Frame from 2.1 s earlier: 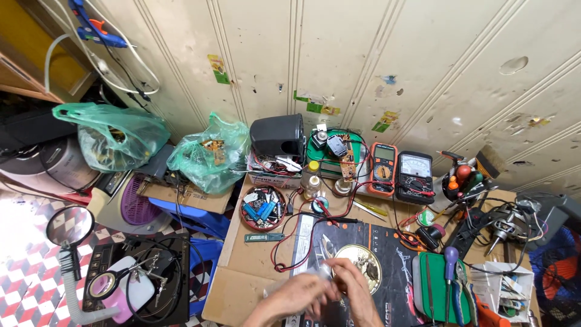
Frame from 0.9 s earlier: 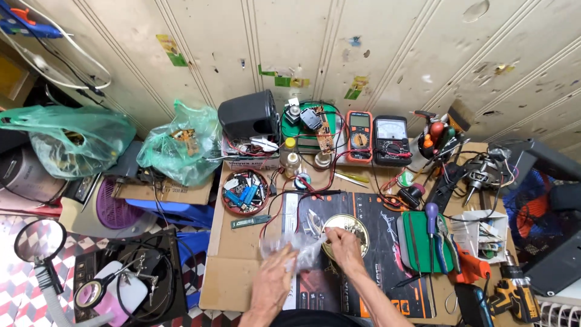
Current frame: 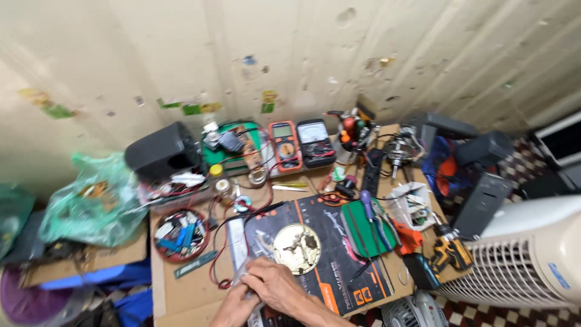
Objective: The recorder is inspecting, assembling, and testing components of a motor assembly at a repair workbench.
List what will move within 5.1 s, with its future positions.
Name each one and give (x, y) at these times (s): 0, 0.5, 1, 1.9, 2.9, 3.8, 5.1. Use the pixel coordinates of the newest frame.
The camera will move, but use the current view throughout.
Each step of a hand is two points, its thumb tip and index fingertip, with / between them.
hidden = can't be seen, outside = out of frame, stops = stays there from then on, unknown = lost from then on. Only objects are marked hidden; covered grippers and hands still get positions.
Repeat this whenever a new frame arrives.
clear plastic bag of parts: (247, 289) (251, 282) (254, 277) (253, 290) (252, 273) (188, 294) outside
round gold tin lid: (297, 249) (297, 249) (297, 249) (297, 249) (297, 249) (297, 249) (223, 285)
right hand: (247, 279)/(247, 278) (265, 262)/(261, 254) (274, 290)/(277, 288) (264, 277)/(257, 275) (278, 260)/(278, 254) (336, 265)/(334, 266) (276, 268)/(274, 260)

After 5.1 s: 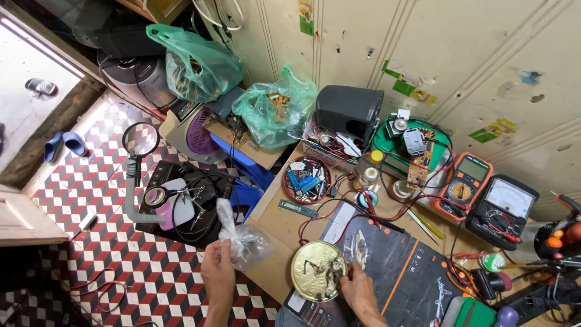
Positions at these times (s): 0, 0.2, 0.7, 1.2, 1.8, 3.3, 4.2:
clear plastic bag of parts: (245, 243) (232, 245) (286, 215) (312, 182) (310, 177) (307, 183) (307, 183)
round gold tin lid: (319, 271) (286, 258) (269, 238) stops
left hand: (226, 243)/(229, 243) (207, 238)/(212, 240) (262, 202)/(266, 203) (307, 196)/(301, 164) (307, 200)/(307, 173) (353, 226)/(344, 218) (312, 221)/(311, 205)
right hand: (345, 276)/(349, 268) (310, 260)/(312, 252) (323, 255)/(323, 251) (337, 243)/(341, 220) (326, 212)/(319, 182) (391, 241)/(355, 225) (369, 290)/(394, 275)

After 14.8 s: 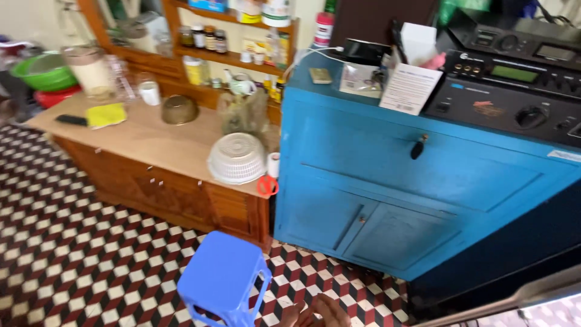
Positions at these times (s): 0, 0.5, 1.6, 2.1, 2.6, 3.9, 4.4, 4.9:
blue cabinet door: (322, 218) (322, 218) hidden (263, 229) (259, 228) (253, 233) stops
white and blue milk powder can: hidden hidden (339, 190) (333, 182) (335, 183) (304, 183) stops
left hand: (302, 297)/(306, 302) (327, 253)/(331, 253) unknown
right hand: (320, 308)/(320, 300) (348, 241)/(353, 239) (342, 236)/(341, 227) (332, 185)/(336, 171) (339, 177)/(344, 174) (333, 187)/(337, 181) (333, 174)/(341, 167) (338, 187)/(340, 188)

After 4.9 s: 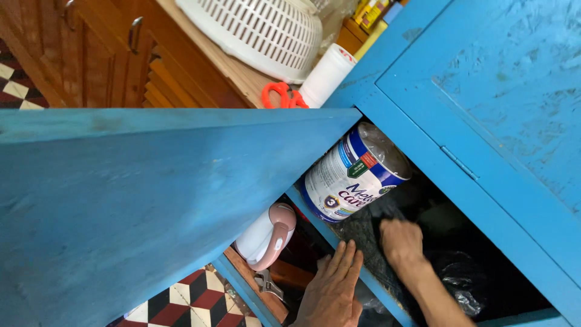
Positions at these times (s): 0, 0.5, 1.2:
grey vented motor cover: hidden (372, 254) (328, 284)
left hand: (355, 297)/(357, 253) (363, 263)/(353, 254) (314, 291)/(307, 280)
right hand: (390, 232)/(390, 236) (384, 291)/(382, 278) (421, 206)/(428, 197)

